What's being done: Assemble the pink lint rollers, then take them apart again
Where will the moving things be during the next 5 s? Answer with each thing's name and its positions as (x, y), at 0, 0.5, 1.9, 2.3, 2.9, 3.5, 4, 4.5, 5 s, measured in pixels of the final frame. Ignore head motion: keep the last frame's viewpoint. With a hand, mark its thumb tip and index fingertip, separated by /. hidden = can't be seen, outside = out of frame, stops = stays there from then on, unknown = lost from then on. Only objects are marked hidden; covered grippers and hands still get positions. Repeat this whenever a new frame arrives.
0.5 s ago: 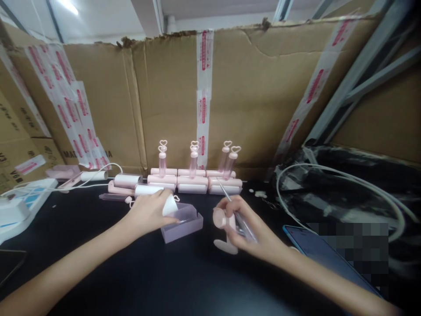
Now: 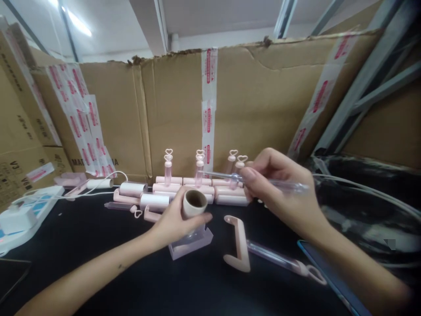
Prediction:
clear-handled screwdriver: (260, 182) (214, 187) hidden hidden hidden (256, 239) (251, 279) hidden hidden
white lint roll: (194, 206) (196, 211) (114, 215) (106, 216) stops
translucent purple roller cover: (191, 242) (191, 242) (116, 224) (109, 223) stops
pink roller frame: (241, 243) (241, 243) (242, 245) (200, 284) (82, 217) (142, 239) (142, 239) (142, 239) (142, 224)
translucent purple handle: (271, 256) (271, 256) (264, 249) (270, 245) (281, 237) (240, 255) (204, 271) (145, 280) (141, 236)
pink heart cap: (312, 273) (312, 273) (316, 280) hidden hidden hidden (225, 272) hidden hidden
left hand: (209, 215)/(199, 200) (211, 221)/(202, 202) (124, 223)/(122, 185) (219, 286)/(214, 271) (116, 229)/(115, 226) (209, 268)/(206, 229) (211, 288)/(207, 277) (126, 285)/(141, 269) (137, 240)/(144, 228)
right hand: (237, 171)/(252, 180) (203, 188)/(207, 188) (267, 252)/(261, 250) (217, 301)/(230, 299) (270, 248)/(273, 248) (206, 258)/(198, 250) (225, 284)/(237, 294) unknown

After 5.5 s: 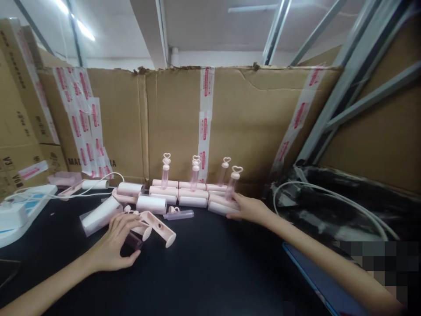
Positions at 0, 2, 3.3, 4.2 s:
clear-handled screwdriver: hidden (271, 269) (251, 212) (234, 193)
pink roller frame: (159, 228) (169, 220) stops
white lint roll: (222, 208) (201, 252) (208, 212) (191, 194)
translucent purple roller cover: (222, 212) (208, 230) stops
pink roller frame: (224, 200) (212, 267) (223, 246) (223, 246)
translucent purple handle: (232, 187) (242, 298) (253, 274) (253, 274)
pink heart cap: (237, 172) outside (290, 312) (290, 312)
left hand: (133, 247)/(143, 226) (219, 256)/(208, 234) (215, 221)/(208, 204) (198, 199)/(194, 185)
right hand: (231, 215)/(231, 200) (273, 269)/(257, 279) (231, 218)/(228, 207) (224, 186)/(222, 189)

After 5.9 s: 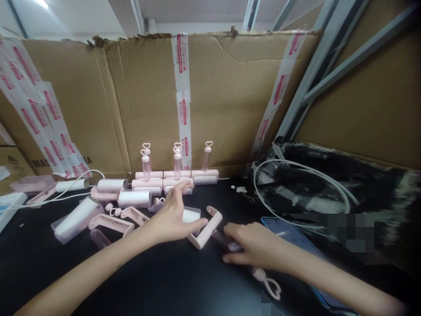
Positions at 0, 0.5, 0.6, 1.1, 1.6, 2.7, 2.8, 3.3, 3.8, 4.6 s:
clear-handled screwdriver: hidden hidden hidden hidden (288, 223) (245, 219) (232, 208) hidden hidden hidden
white lint roll: (189, 216) (182, 204) stops
pink roller frame: (209, 228) (210, 266) (199, 275) (160, 240) (173, 262) (183, 245) (186, 238) (201, 206) (216, 193) (216, 193)
translucent purple handle: (228, 243) (235, 232) (236, 230) (243, 217) (200, 263) (182, 283) (203, 267) (229, 228) (234, 226) (242, 221)
pink heart cap: (268, 284) hidden hidden hidden (233, 212) (225, 219) (219, 211) hidden hidden hidden
pink roller frame: (205, 174) (205, 174) (205, 174) (205, 174) (205, 174) (205, 174) (205, 174) (205, 174) (208, 176) (221, 186)
translucent purple handle: (207, 162) (207, 162) (207, 162) (207, 162) (207, 162) (207, 162) (207, 162) (207, 162) (221, 163) (297, 174)
pink heart cap: (209, 147) (209, 147) (209, 147) (209, 147) (209, 147) (209, 147) (209, 147) (209, 147) (230, 148) (379, 161)
left hand: (204, 222)/(191, 184) (230, 310)/(212, 272) (223, 315)/(208, 279) (161, 257)/(158, 246) (219, 248)/(219, 237) (183, 279)/(191, 267) (198, 273)/(207, 250) (222, 232)/(234, 220) (249, 222)/(245, 203) (203, 238)/(188, 192)

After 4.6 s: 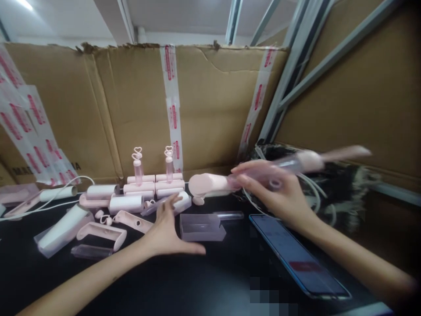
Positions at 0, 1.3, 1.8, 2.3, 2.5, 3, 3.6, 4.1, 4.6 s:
clear-handled screwdriver: hidden hidden (233, 258) (243, 227) (241, 193) (212, 167) (218, 168) (218, 176) (219, 184)
white lint roll: hidden (196, 247) (198, 245) (206, 211) (206, 204) (178, 188) (186, 196) (177, 184) (191, 199)
pink roller frame: (208, 185) (209, 243) (211, 239) (223, 208) (223, 201) (189, 186) (199, 194) (221, 179) (225, 190)
translucent purple handle: (270, 171) (226, 284) (217, 262) hidden hidden hidden hidden hidden hidden
pink heart cap: (329, 158) hidden hidden (294, 214) (279, 185) hidden hidden hidden hidden
left hand: (194, 238)/(179, 194) (222, 265)/(200, 228) (213, 249)/(203, 227) (216, 191)/(210, 190) (206, 179)/(212, 184) (184, 171)/(183, 170) (196, 181)/(192, 176) (190, 170)/(179, 168) (199, 206)/(194, 194)

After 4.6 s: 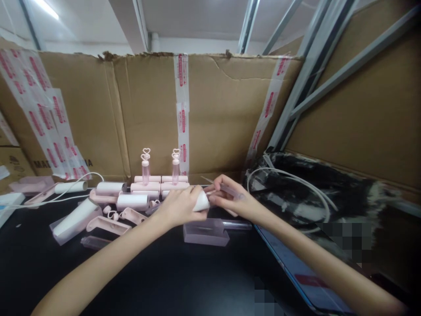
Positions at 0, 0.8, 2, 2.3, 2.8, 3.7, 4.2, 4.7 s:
clear-handled screwdriver: (225, 189) (271, 187) hidden hidden hidden hidden hidden hidden
pink roller frame: (210, 196) (210, 196) (210, 196) (210, 196) (210, 196) hidden hidden (203, 184)
white lint roll: (197, 202) (209, 205) (207, 223) (211, 225) (208, 224) (205, 223) (209, 220) hidden
pink roller frame: (230, 194) (236, 213) stops
translucent purple handle: hidden hidden hidden (221, 193) (231, 226) (213, 194) hidden hidden
white lint roll: (175, 193) (175, 193) (175, 193) (175, 193) (175, 193) (175, 193) (175, 193) (245, 216)
translucent purple roller cover: (175, 196) (175, 196) (175, 196) (175, 196) (175, 196) (175, 196) (175, 196) (245, 222)
pink roller frame: (174, 186) (174, 186) (174, 186) (174, 186) (174, 186) (174, 186) (176, 184) (252, 201)
translucent purple handle with heart cap: (176, 171) (176, 171) (176, 171) (176, 171) (176, 171) (176, 171) (176, 168) (265, 169)
round pink end plug: (210, 198) (216, 237) hidden hidden hidden hidden hidden hidden
left hand: (204, 209)/(199, 197) (217, 209)/(212, 190) (206, 236)/(209, 205) (223, 220)/(220, 186) (221, 227)/(218, 217) (212, 199)/(203, 191) (207, 237)/(209, 212) (211, 204)/(214, 190)
right hand: (211, 195)/(221, 188) (255, 178)/(258, 185) (230, 200)/(223, 198) (234, 193)/(228, 189) (244, 229)/(245, 226) (213, 191)/(212, 182) (176, 172)/(179, 168) (246, 172)/(249, 166)

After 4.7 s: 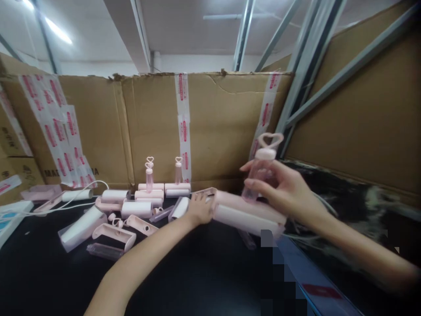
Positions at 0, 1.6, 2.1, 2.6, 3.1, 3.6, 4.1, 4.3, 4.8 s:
clear-handled screwdriver: hidden hidden (255, 255) (235, 254) (252, 218) (222, 208) (218, 222) stops
white lint roll: (245, 221) (201, 252) (201, 241) (204, 246) (205, 212) (192, 215) (192, 224) stops
translucent purple roller cover: (245, 227) hidden hidden hidden (190, 234) stops
pink roller frame: (250, 206) (215, 254) (213, 236) (228, 246) (234, 217) hidden hidden hidden hidden
translucent purple handle with heart cap: (258, 176) (240, 290) (232, 260) hidden hidden hidden hidden hidden hidden
left hand: (213, 212)/(216, 198) (221, 269)/(208, 237) (211, 256)/(200, 227) (214, 251)/(204, 226) (218, 222)/(204, 203) (193, 221)/(190, 206) (187, 229)/(188, 217) (189, 233)/(188, 220) (191, 232)/(188, 220)

